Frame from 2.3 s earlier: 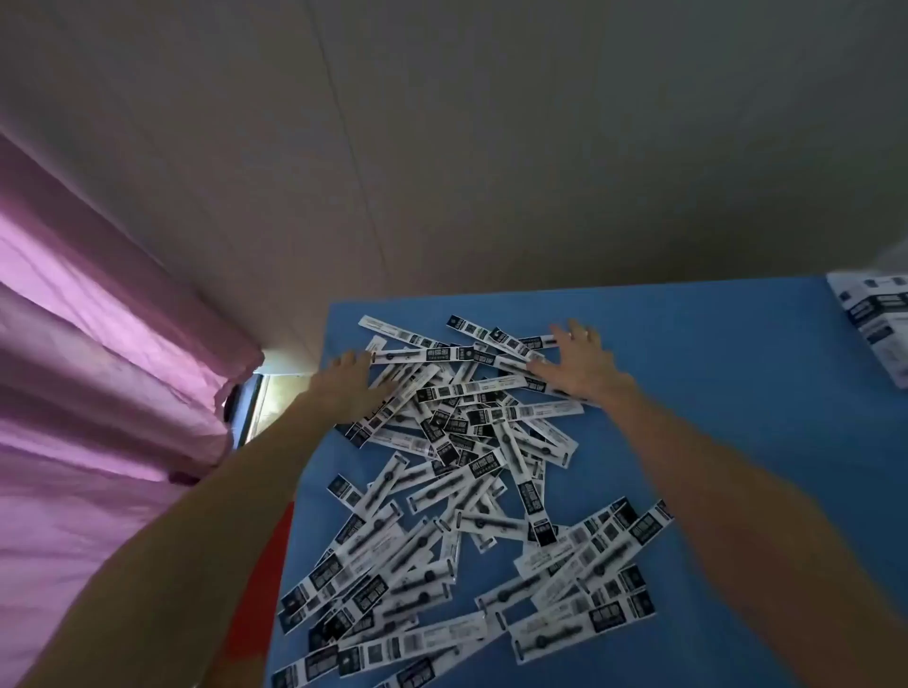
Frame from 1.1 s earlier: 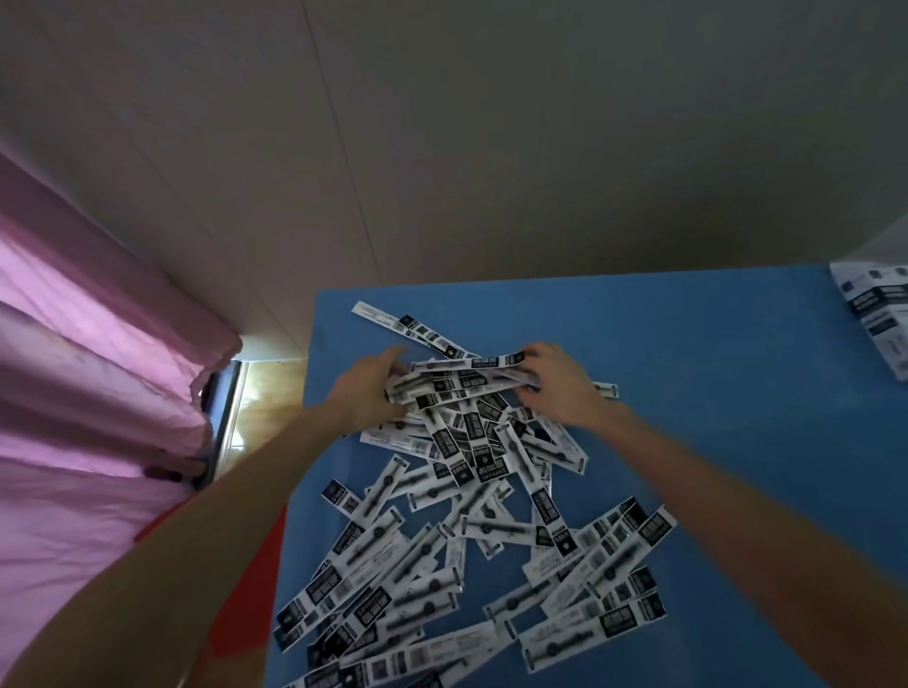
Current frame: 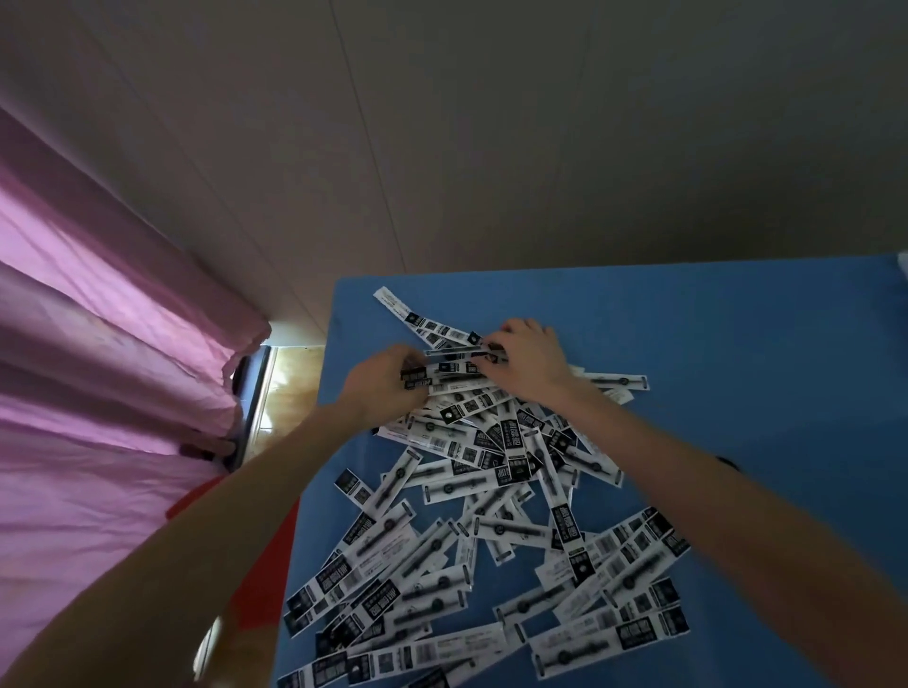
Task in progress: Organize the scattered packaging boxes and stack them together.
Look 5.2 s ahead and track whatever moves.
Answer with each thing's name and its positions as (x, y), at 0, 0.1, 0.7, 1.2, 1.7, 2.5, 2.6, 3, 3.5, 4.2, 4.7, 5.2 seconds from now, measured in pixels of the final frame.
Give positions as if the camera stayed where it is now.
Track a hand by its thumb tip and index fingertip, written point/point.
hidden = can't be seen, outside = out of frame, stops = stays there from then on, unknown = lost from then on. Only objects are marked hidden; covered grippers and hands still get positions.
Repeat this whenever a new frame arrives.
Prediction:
pile of black-and-white pen refill packets: (468, 440) (470, 435) (478, 441) (475, 443) (476, 444) (469, 452) (470, 450) (474, 449) (481, 445) (482, 443) (491, 438) (482, 430)
left hand: (427, 387)/(421, 361) (411, 370)/(407, 355) (438, 333)/(416, 317) (431, 345)/(400, 323) (418, 347)/(379, 323) (447, 416)/(412, 364) (454, 405)/(418, 360) (452, 435)/(436, 373) (465, 449)/(462, 379) (455, 471)/(457, 384) (493, 459)/(498, 376) (468, 446)/(470, 391)
right hand: (473, 356)/(484, 341) (485, 352)/(493, 342) (545, 373)/(576, 357) (537, 354)/(573, 336) (561, 357)/(590, 342) (472, 451)/(534, 389) (452, 461)/(516, 389) (477, 487)/(534, 397) (506, 465)/(534, 389) (512, 450)/(533, 382) (496, 495)/(518, 396) (517, 461)/(499, 391)

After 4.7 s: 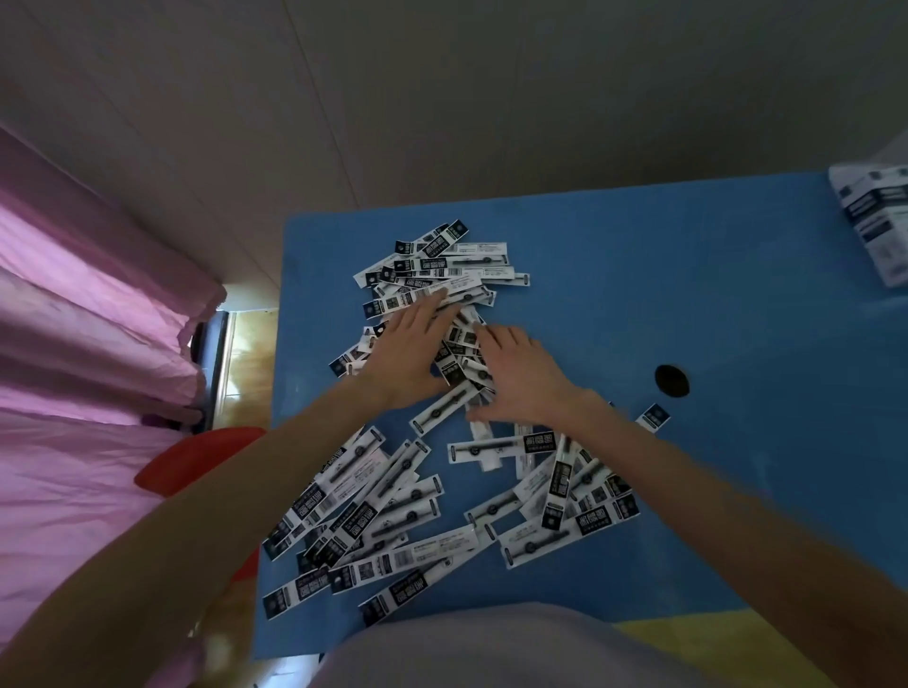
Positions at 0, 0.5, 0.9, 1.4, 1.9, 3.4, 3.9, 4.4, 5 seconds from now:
pile of black-and-white pen refill packets: (454, 362) (445, 356) (450, 354) (445, 342) (451, 340) (449, 338) (454, 426) (455, 444) (453, 455)
left hand: (457, 382)/(457, 302) (432, 372)/(431, 320) (447, 395)/(431, 320) (423, 375)/(407, 283) (419, 384)/(416, 271) (436, 364)/(436, 274) (382, 387)/(340, 342) (398, 379)/(368, 354) (426, 563)/(401, 467)
right hand: (461, 414)/(478, 320) (479, 382)/(460, 318) (475, 416)/(489, 320) (508, 370)/(471, 317) (500, 375)/(540, 287) (460, 324)/(465, 283) (584, 388)/(622, 361) (541, 388)/(557, 366) (512, 499)/(535, 418)

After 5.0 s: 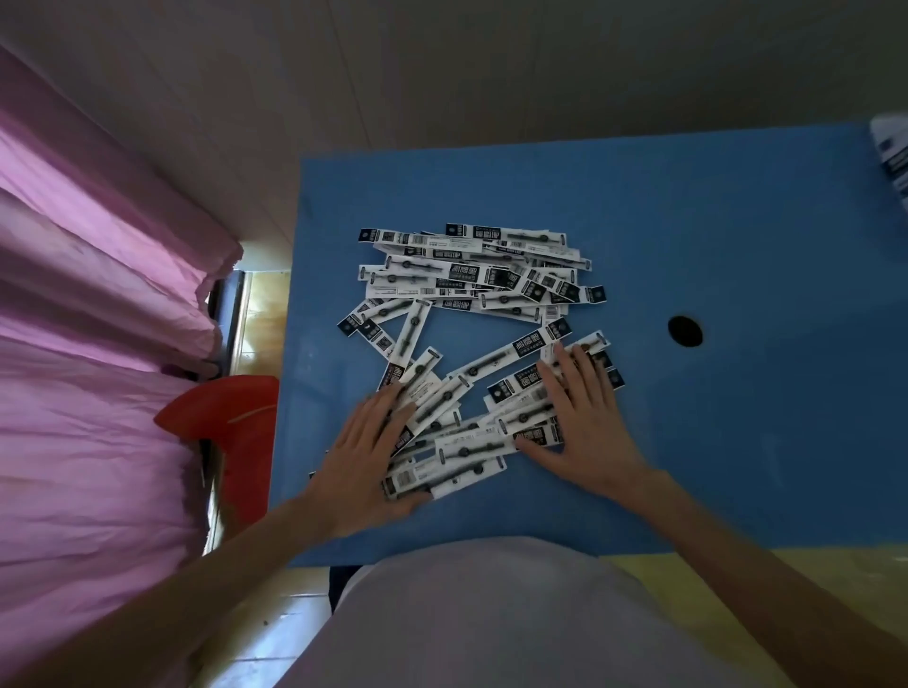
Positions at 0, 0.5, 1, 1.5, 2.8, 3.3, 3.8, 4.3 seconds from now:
pile of black-and-white pen refill packets: (461, 390) (468, 389) (471, 381) (470, 375) (475, 375) (473, 373) (472, 358) (471, 354)
left hand: (430, 490)/(409, 399) (422, 485)/(390, 398) (435, 436)/(404, 371) (413, 427)/(387, 373) (443, 467)/(424, 370) (428, 430)/(380, 354) (449, 418)/(402, 347) (443, 422)/(375, 352)
right hand: (517, 435)/(544, 359) (536, 397)/(589, 351) (534, 392)/(567, 339) (545, 389)/(561, 343) (533, 433)/(552, 355) (542, 407)/(594, 346) (503, 409)/(557, 344) (502, 415)/(572, 344)

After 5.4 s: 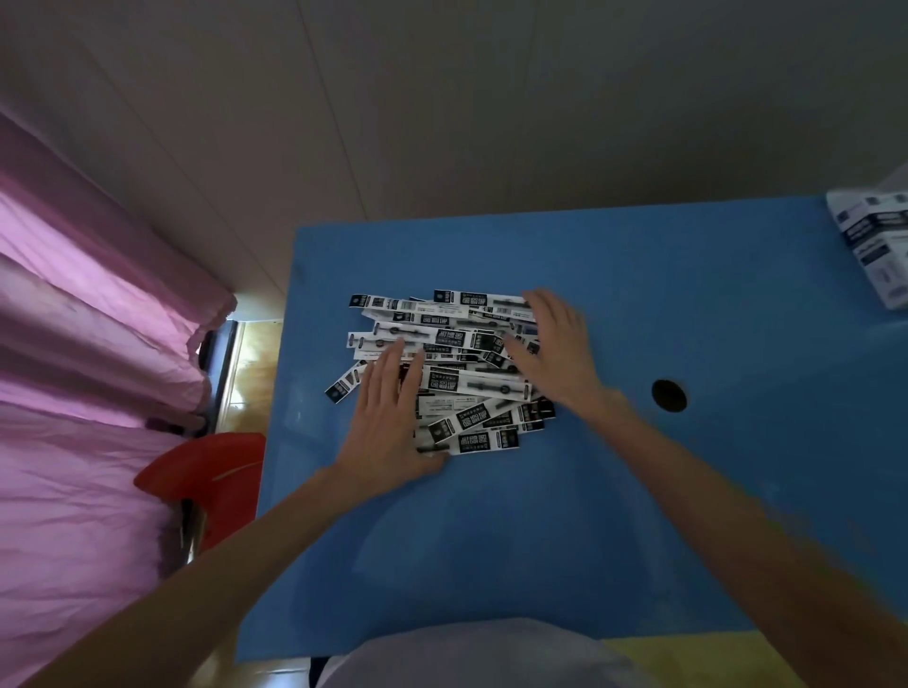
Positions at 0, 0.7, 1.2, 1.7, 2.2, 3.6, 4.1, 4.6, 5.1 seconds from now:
pile of black-and-white pen refill packets: (454, 369) (459, 364) (468, 369) (472, 373) (476, 373) (472, 375) (464, 376) stops
left hand: (452, 453)/(419, 349) (456, 408)/(447, 290) (451, 404)/(447, 343) (460, 406)/(466, 342) (460, 400)/(455, 361) (491, 419)/(462, 318) (367, 367)/(294, 346) (382, 367)/(329, 348) (366, 358)/(349, 348)
right hand: (508, 336)/(523, 297) (469, 358)/(467, 309) (491, 405)/(487, 327) (502, 402)/(501, 373) (510, 362)/(528, 319) (557, 422)/(615, 391) (516, 432)/(587, 384) (519, 421)/(583, 380) (579, 385)/(610, 375)

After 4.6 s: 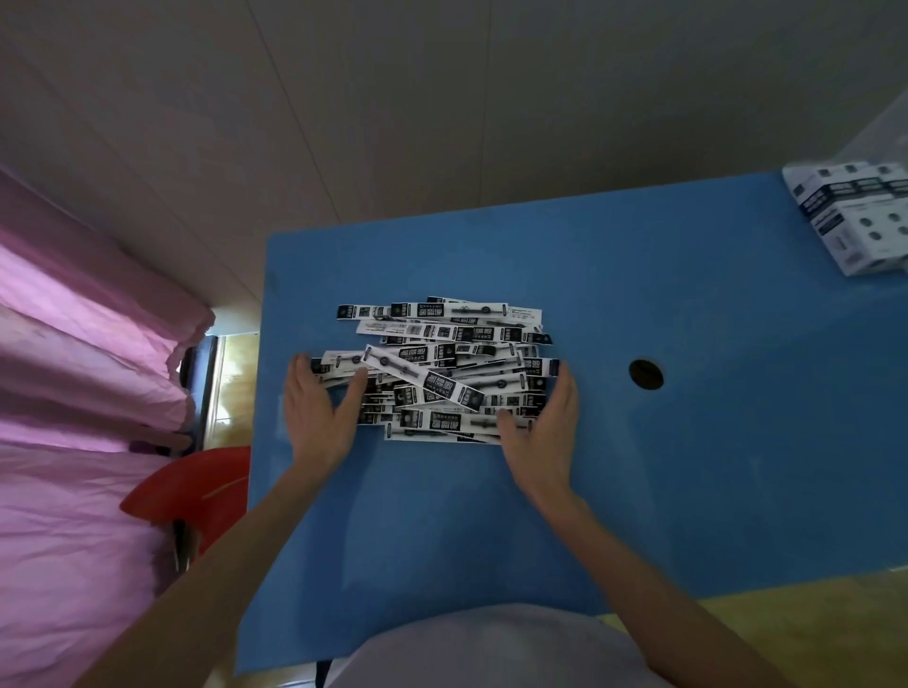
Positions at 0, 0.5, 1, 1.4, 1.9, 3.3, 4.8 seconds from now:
pile of black-and-white pen refill packets: (443, 372) (446, 375) (449, 375) (450, 376) (449, 376) (453, 371) (460, 391)
left hand: (362, 369)/(308, 355) (345, 362)/(328, 354) (357, 354)/(347, 346) (363, 358)/(355, 350) (372, 360)/(363, 349) (396, 294)/(376, 283) (449, 435)/(461, 331)
right hand: (503, 412)/(562, 366) (557, 371)/(587, 359) (556, 369)/(557, 359) (544, 370)/(546, 357) (558, 352)/(584, 335) (501, 292)/(524, 275) (485, 459)/(477, 339)

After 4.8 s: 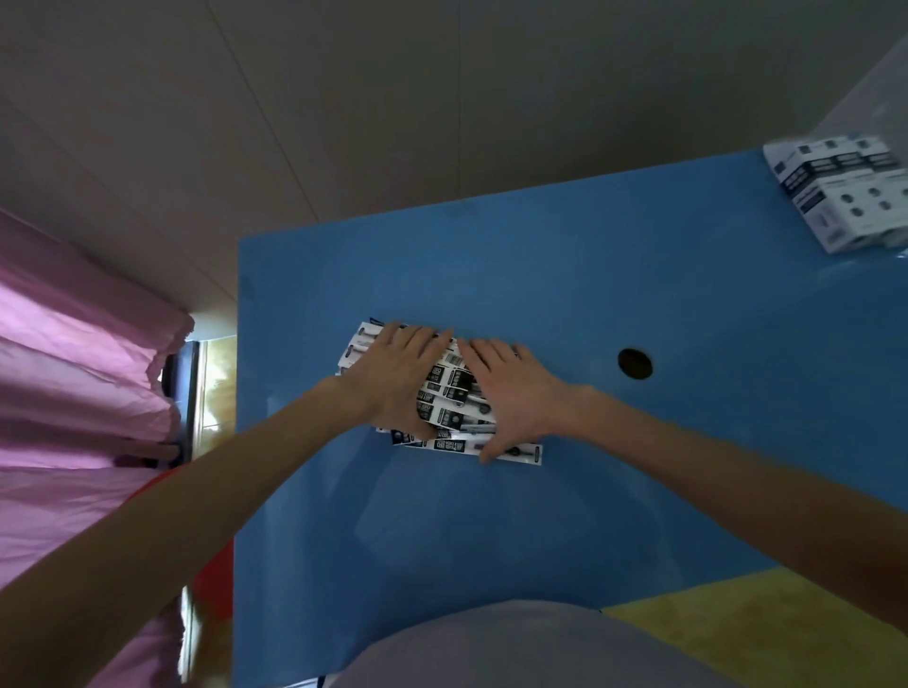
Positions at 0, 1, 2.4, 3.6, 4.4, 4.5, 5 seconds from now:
pile of black-and-white pen refill packets: (447, 392) (448, 384) (351, 352) (312, 372) (325, 372) (325, 373) (342, 374)
small bunch of pen refill packets: hidden hidden (453, 393) (490, 382) (494, 371) (501, 375) (502, 400)
left hand: (438, 437)/(445, 329) (431, 413)/(428, 374) (374, 374)/(356, 358) (345, 378)/(326, 384) (357, 368)/(336, 377) (360, 365)/(335, 379) (377, 368)/(345, 382)
right hand: (476, 460)/(461, 337) (484, 407)/(474, 369) (463, 414)/(465, 365) (504, 378)/(485, 369) (475, 375)/(473, 364) (479, 369)/(479, 364) (467, 388)/(496, 378)

